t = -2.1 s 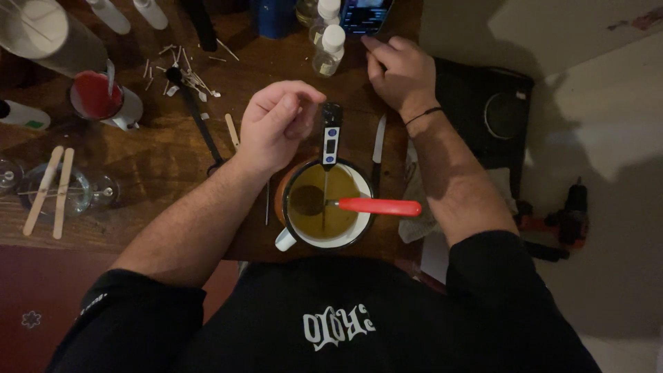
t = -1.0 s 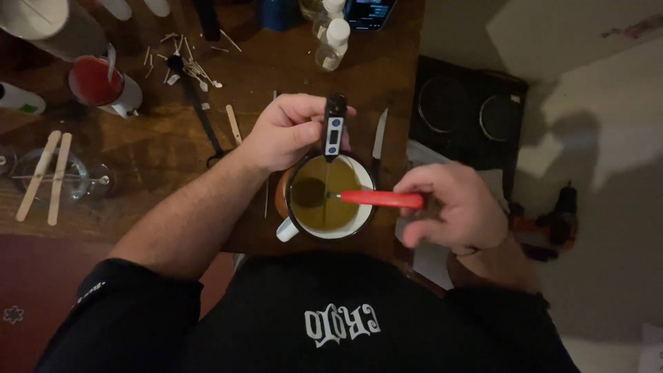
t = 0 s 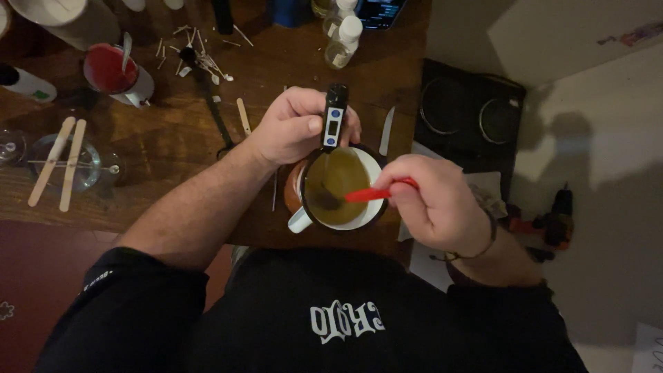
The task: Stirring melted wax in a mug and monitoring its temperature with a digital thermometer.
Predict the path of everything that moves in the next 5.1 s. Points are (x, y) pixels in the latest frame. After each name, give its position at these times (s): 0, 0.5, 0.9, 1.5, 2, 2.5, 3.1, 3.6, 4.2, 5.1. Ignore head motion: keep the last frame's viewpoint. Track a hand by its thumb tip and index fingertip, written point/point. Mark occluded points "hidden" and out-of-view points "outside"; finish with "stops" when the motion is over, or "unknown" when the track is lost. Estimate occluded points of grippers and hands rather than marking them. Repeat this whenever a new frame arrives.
digital probe thermometer: (333, 126) (338, 127) (340, 129) (340, 128) (340, 129) (342, 129) (342, 130) (365, 145) (367, 137) (356, 115)
red-handled spoon: (365, 195) (365, 189) (365, 180) (369, 202) (379, 198) (381, 191) (371, 175) (393, 190) (390, 193) (367, 187)
left hand: (324, 126)/(352, 122) (327, 128)/(355, 124) (331, 130)/(356, 123) (330, 129)/(355, 124) (330, 130)/(355, 128) (331, 130)/(357, 126) (332, 131)/(360, 127) (352, 150)/(383, 147) (352, 145)/(384, 136) (366, 157)/(393, 150)
right hand: (397, 180)/(379, 182) (395, 174)/(380, 179) (395, 174)/(378, 177) (398, 188)/(382, 192) (402, 184)/(385, 187) (405, 182)/(390, 184) (396, 178)/(381, 175) (434, 188)/(417, 187) (425, 176)/(414, 183) (442, 212)/(428, 211)

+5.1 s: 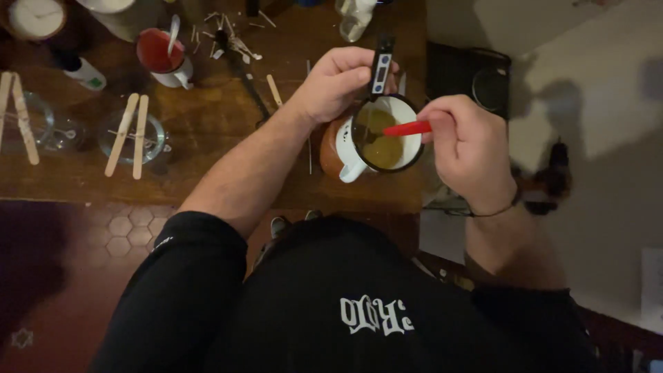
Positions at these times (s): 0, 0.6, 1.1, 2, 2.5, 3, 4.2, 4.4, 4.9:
red-handled spoon: (401, 130) (415, 135) (418, 137) (414, 136) (419, 134) (418, 130) (409, 115) (419, 130) (425, 129)
left hand: (395, 107)/(415, 100) (384, 92)/(404, 82) (371, 80)/(392, 68) (371, 82)/(393, 73) stops
right hand: (470, 137)/(456, 143) (453, 116)/(444, 125) (438, 111)/(433, 122) (432, 119)/(428, 126) (441, 117)/(431, 126) (437, 113)/(431, 119) (427, 112)/(422, 113) (437, 116)/(433, 119) (436, 115)/(436, 120)

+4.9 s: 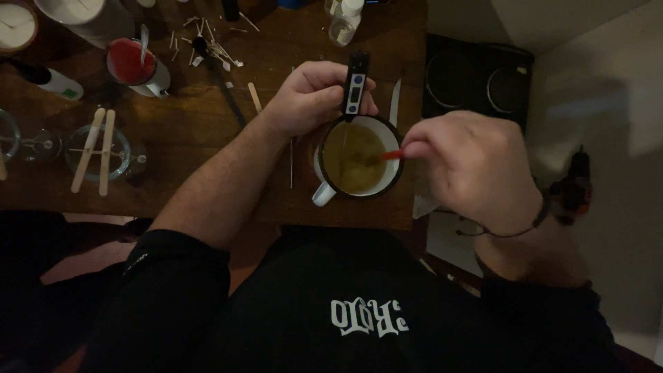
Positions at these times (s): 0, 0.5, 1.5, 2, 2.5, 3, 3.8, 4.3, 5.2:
red-handled spoon: (395, 154) (394, 150) (391, 139) (382, 141) (383, 135) (381, 141) (388, 174) (389, 140) (381, 148)
right hand: (405, 141)/(410, 143) (405, 141)/(411, 143) (404, 137)/(412, 136) (398, 139)/(402, 139) (400, 134)/(405, 132) (402, 138)/(404, 140) (396, 162)/(405, 162) (405, 135)/(412, 139) (431, 139)/(411, 110)

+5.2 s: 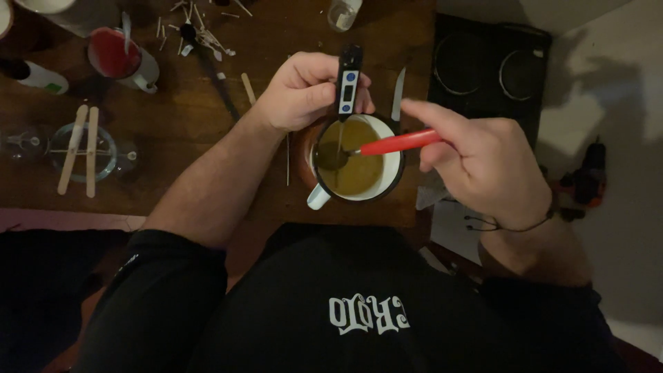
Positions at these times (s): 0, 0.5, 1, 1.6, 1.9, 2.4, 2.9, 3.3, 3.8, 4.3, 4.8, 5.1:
left hand: (332, 93)/(366, 81) (333, 92)/(349, 103) (332, 88)/(355, 95) (332, 84)/(356, 89) (331, 86)/(356, 86) (334, 84)/(356, 93) (332, 86)/(357, 91) (331, 85)/(350, 101) stops
right hand: (432, 141)/(412, 106) (415, 25)/outside (418, 15)/outside (411, 16)/(406, 12) (413, 15)/(408, 12) (408, 9)/outside (407, 13)/outside (406, 13)/outside (407, 14)/outside (407, 13)/outside (408, 12)/outside outside

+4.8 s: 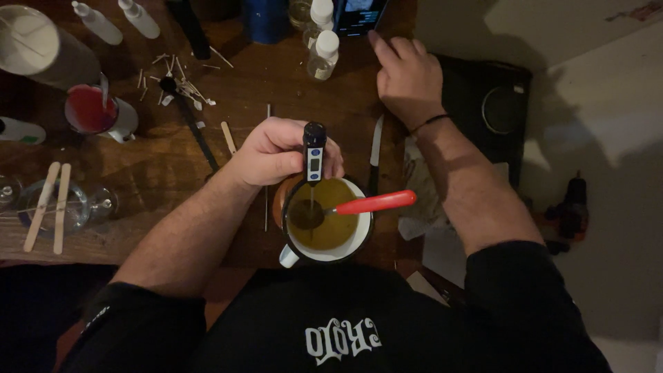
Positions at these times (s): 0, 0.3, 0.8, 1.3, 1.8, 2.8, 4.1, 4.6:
digital probe thermometer: (315, 162) (314, 161) (313, 161) (315, 162) (317, 162) (312, 173) (311, 228) (314, 217)
red-handled spoon: (355, 206) (355, 206) (355, 206) (355, 206) (349, 236) (362, 209) (356, 234) (356, 234)
left hand: (300, 162)/(324, 169) (299, 162)/(322, 167) (298, 163)/(321, 168) (301, 169)/(328, 165) (303, 168)/(332, 159) (297, 178)/(331, 133) (298, 224)/(325, 181) (306, 207)/(331, 176)
right hand: (387, 68)/(372, 31) (379, 34)/outside (371, 19)/(372, 17) (394, 99)/(380, 103) (367, 261)/(359, 230) (381, 211)/(374, 208) (372, 221)/(366, 219) (373, 222)/(366, 224)

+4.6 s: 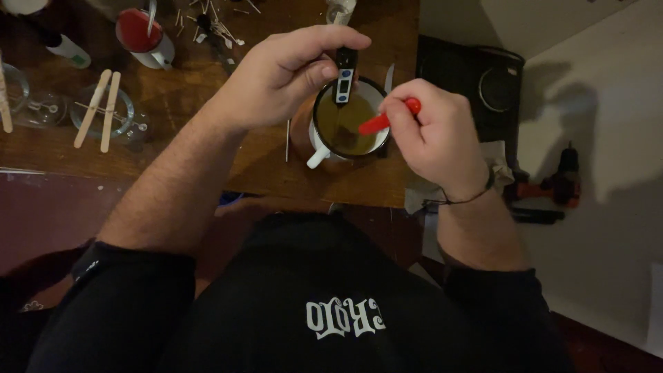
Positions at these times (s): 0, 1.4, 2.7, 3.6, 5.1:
red-handled spoon: (376, 123) (373, 123) (374, 107) (387, 98) (392, 98)
left hand: (339, 70)/(361, 41) (339, 73)/(362, 41) (337, 82)/(358, 43) (337, 79)/(346, 28) (318, 93)/(326, 40)
right hand: (394, 99)/(386, 108) (391, 99)/(382, 109) (393, 93)/(383, 96) (401, 84)/(393, 87) (381, 16)/outside

